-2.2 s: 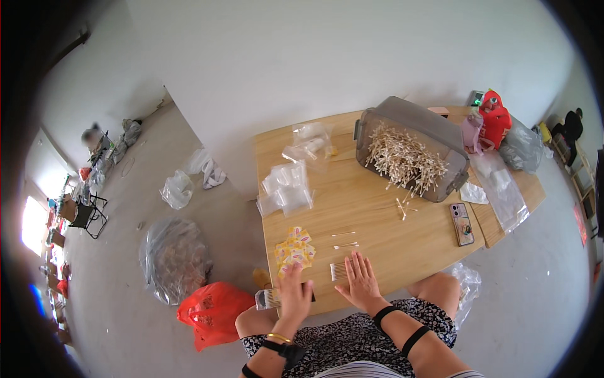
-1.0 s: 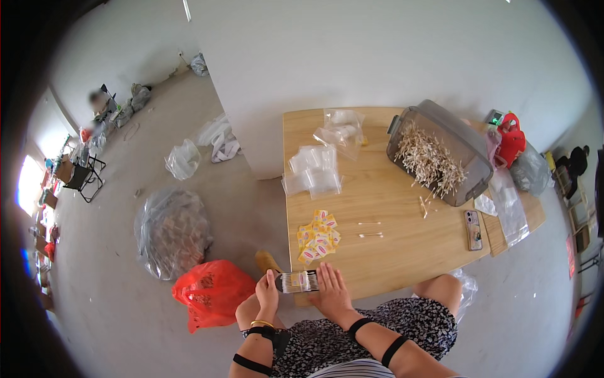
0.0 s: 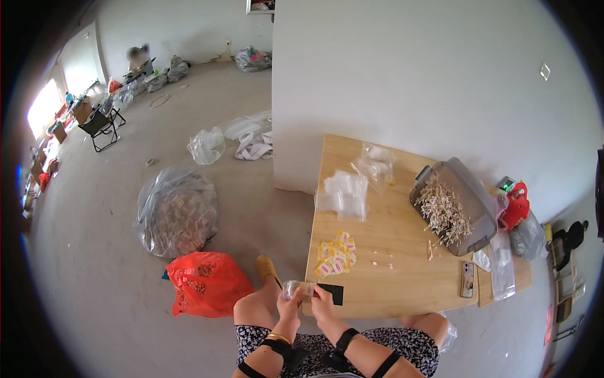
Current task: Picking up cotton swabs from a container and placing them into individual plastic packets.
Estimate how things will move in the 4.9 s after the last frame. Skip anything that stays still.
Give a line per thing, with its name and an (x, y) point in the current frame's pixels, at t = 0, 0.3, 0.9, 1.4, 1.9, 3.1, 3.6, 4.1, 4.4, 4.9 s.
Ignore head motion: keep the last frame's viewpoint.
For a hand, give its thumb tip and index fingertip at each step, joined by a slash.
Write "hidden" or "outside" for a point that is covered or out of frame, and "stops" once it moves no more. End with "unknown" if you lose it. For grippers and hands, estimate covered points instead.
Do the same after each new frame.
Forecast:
small clear zip packet with label: (297, 290) (298, 289) (297, 288) (297, 288) (298, 287) (360, 313) (386, 332) (385, 336) stops
bunch of cotton swabs: (297, 290) (296, 289) (295, 288) (296, 288) (296, 287) (350, 306) (371, 322) (371, 326) stops
left hand: (301, 287)/(296, 286) (303, 286)/(300, 285) (301, 283)/(301, 283) (302, 283)/(301, 283) (302, 283)/(301, 282) (351, 313)/(347, 308) (378, 326)/(373, 314) (378, 332)/(376, 319) (377, 333)/(374, 321) (376, 333)/(373, 324)
right hand: (313, 295)/(310, 285) (320, 296)/(317, 287) (319, 285)/(318, 278) (319, 283)/(318, 276) (313, 291)/(311, 287) (360, 312)/(359, 303) (390, 316)/(390, 309) (393, 321)/(396, 314) (391, 323)/(393, 317) (391, 327)/(391, 321)

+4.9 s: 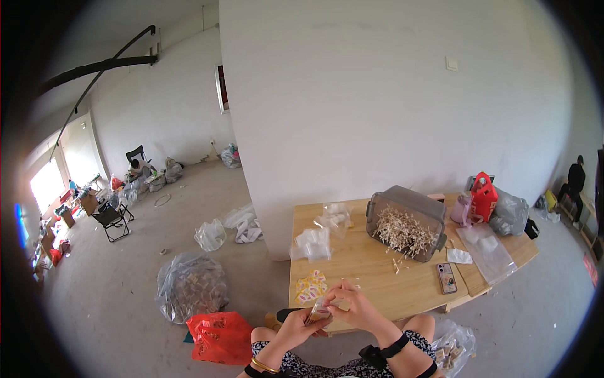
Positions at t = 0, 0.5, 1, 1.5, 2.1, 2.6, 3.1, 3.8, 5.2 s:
small clear zip packet with label: (318, 311) (323, 310) (329, 308) (334, 306) (333, 303) (336, 304) (340, 316) (343, 319) (320, 301)
bunch of cotton swabs: (318, 314) (323, 314) (329, 311) (334, 310) (333, 305) (335, 307) hidden hidden (322, 303)
left hand: (327, 320)/(328, 318) (323, 308)/(321, 302) (325, 301)/(325, 298) (327, 299)/(327, 297) (329, 297)/(329, 296) (330, 298)/(330, 298) (337, 313)/(331, 313) (340, 316)/(338, 311) (315, 300)/(308, 295)
right hand: (330, 308)/(327, 303) (330, 304)/(329, 299) (339, 300)/(335, 296) (343, 297)/(339, 295) (341, 297)/(339, 295) (345, 297)/(346, 296) (342, 313)/(346, 315) (342, 319)/(347, 317) (333, 311)/(333, 311)

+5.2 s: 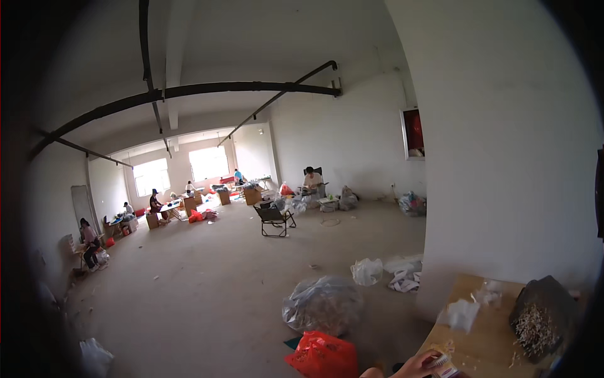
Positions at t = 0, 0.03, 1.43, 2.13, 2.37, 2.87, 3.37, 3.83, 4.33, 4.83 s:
small clear zip packet with label: (444, 367) (442, 366) hidden outside outside outside hidden hidden hidden hidden
bunch of cotton swabs: (444, 369) (443, 368) hidden outside outside outside hidden hidden hidden hidden
left hand: (442, 364)/(438, 358) (441, 363)/(437, 357) (433, 370)/(429, 370) (424, 377)/(421, 376) outside outside outside outside outside outside
right hand: outside outside (449, 375)/(452, 376) outside outside outside unknown

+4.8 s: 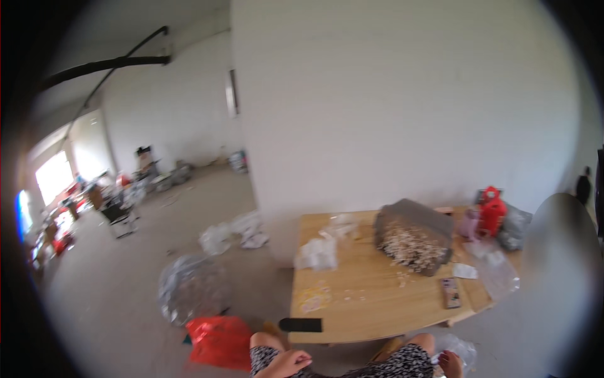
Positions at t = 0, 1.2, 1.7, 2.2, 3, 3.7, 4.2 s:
wooden folding table: (370, 274) (370, 274) (370, 274) (370, 274) (370, 274) (384, 275) (387, 275)
left hand: (314, 361)/(311, 358) (256, 364)/(254, 363) outside outside (224, 347)/(224, 348) (315, 299)/(317, 306) (309, 295)/(315, 300)
right hand: (452, 354)/(448, 352) (364, 362)/(367, 360) outside outside (321, 362)/(325, 368) (392, 340)/(391, 341) (390, 340)/(387, 342)

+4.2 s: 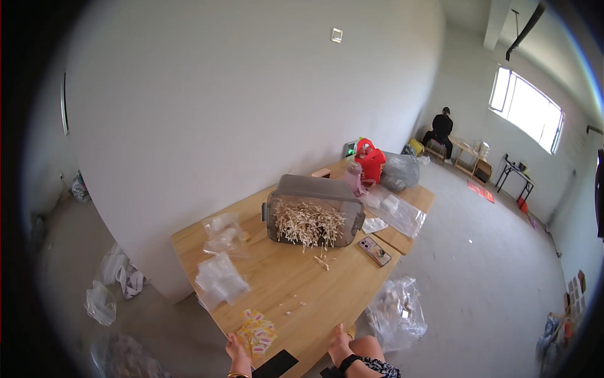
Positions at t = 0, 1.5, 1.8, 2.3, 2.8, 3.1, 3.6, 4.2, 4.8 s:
wooden folding table: (288, 269) (280, 273) (281, 275) (277, 273) (274, 276) (275, 278) (275, 278) (273, 268) (277, 259)
left hand: (226, 334)/(234, 333) (225, 345)/(233, 348) (227, 345)/(235, 349) (225, 339)/(234, 348) (216, 341)/(218, 350) outside outside (267, 339)/(245, 349) (263, 348)/(250, 343)
right hand: (338, 325)/(333, 327) (345, 325)/(329, 336) (344, 332)/(328, 339) (337, 337)/(326, 337) (335, 325)/(323, 336) (345, 353)/(346, 352) (343, 313)/(343, 326) (352, 300)/(354, 325) (357, 298)/(359, 314)

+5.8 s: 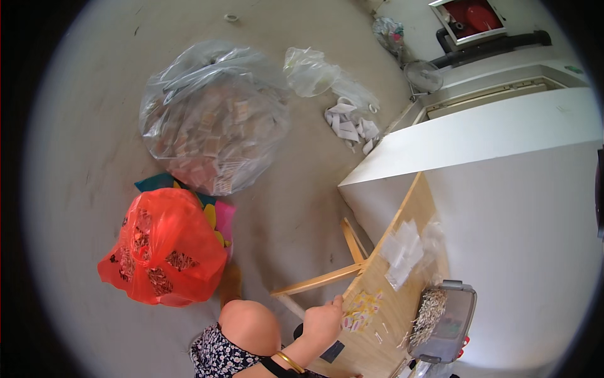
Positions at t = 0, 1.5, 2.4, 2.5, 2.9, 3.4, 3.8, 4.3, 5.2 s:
wooden folding table: (394, 298) (381, 297) stops
small empty clear zip packet: hidden hidden hidden hidden hidden (399, 257) (399, 257) (395, 251) (391, 369)
left hand: (343, 314)/(338, 305) (262, 284)/(250, 249) (152, 306)/(149, 300) (145, 298)/(142, 293) (147, 253)/(147, 247) (301, 292)/(304, 282) (368, 270)/(376, 254) (370, 253)/(374, 249) (355, 366)/(362, 360)
right hand: (362, 372)/(346, 374) (339, 377)/(329, 376) outside outside/(219, 373) (222, 362)/(220, 362) (329, 355)/(319, 349) (337, 357)/(328, 354) (340, 347)/(332, 349) (357, 354)/(350, 353)

